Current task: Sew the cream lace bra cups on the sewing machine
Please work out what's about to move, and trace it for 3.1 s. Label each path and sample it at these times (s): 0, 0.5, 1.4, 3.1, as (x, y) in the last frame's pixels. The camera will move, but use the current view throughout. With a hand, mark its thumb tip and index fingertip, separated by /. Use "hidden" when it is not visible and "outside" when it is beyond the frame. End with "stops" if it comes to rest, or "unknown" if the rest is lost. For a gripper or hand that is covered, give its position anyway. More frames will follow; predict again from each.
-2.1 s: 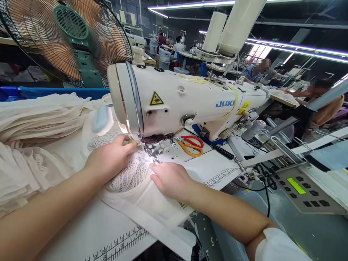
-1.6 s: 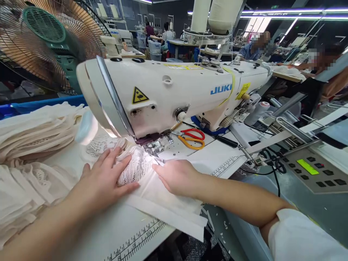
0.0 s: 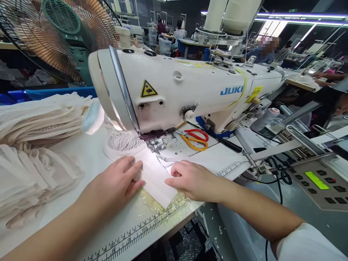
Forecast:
cream lace bra piece: (133, 154) (135, 151) (130, 144) (135, 137)
left hand: (142, 179)/(140, 165) (137, 165)/(137, 155) (150, 173)/(154, 170) (93, 145)/(85, 148)
right hand: (180, 184)/(172, 187) (176, 179)/(167, 180) (169, 174)/(154, 164) (163, 179)/(156, 176)

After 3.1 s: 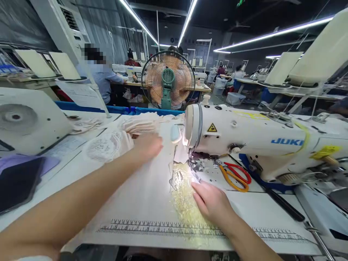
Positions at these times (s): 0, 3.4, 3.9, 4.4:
cream lace bra piece: (109, 145) (172, 196) (170, 207) (151, 236)
right hand: (197, 192)/(191, 186) outside outside outside

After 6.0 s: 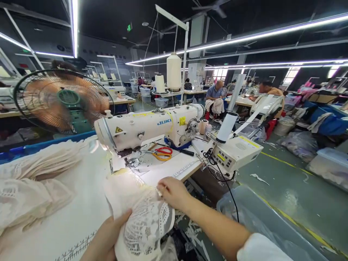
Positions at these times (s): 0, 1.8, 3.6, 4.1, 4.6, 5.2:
cream lace bra piece: (142, 221) (141, 216) (117, 198) (114, 198) (107, 202) (109, 206)
left hand: (136, 210)/(136, 208) (131, 180)/(129, 176) (128, 174)/(130, 177) (129, 175)/(124, 176) (124, 192)/(134, 185) (126, 189)/(136, 182)
right hand: (157, 190)/(157, 195) (139, 244)/(135, 240) unknown

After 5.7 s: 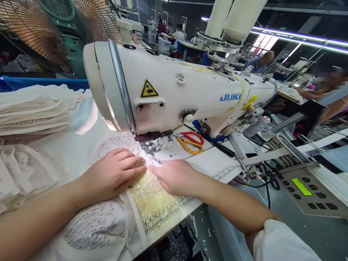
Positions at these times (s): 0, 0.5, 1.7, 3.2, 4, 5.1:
cream lace bra piece: (106, 203) (102, 188) (100, 193) (126, 187) (122, 173) (129, 160)
left hand: (136, 173)/(149, 172) (130, 156)/(141, 158) (132, 164)/(120, 168) (133, 158)/(136, 160) (126, 185)/(123, 160) (116, 156)/(113, 139)
right hand: (160, 180)/(150, 169) (150, 177)/(147, 158) (131, 234)/(127, 193) (156, 176)/(156, 182) (167, 184)/(157, 183) (164, 180)/(150, 165)

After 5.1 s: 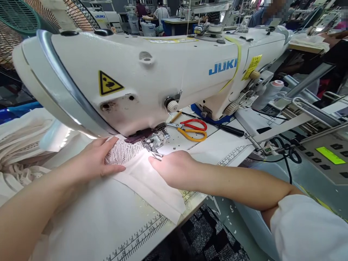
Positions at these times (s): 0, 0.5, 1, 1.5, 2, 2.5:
cream lace bra piece: (133, 161) (131, 156) (135, 156) (126, 151) (121, 148) (116, 146)
left hand: (122, 159)/(115, 143) (120, 150)/(112, 149) (124, 144)/(121, 146) (152, 181)/(155, 173) (136, 174)/(148, 170) (131, 163)/(145, 160)
right hand: (171, 174)/(154, 162) (183, 177)/(169, 178) (179, 177)/(164, 177) (173, 174)/(161, 172) (169, 172)/(153, 162) (166, 174)/(148, 154)

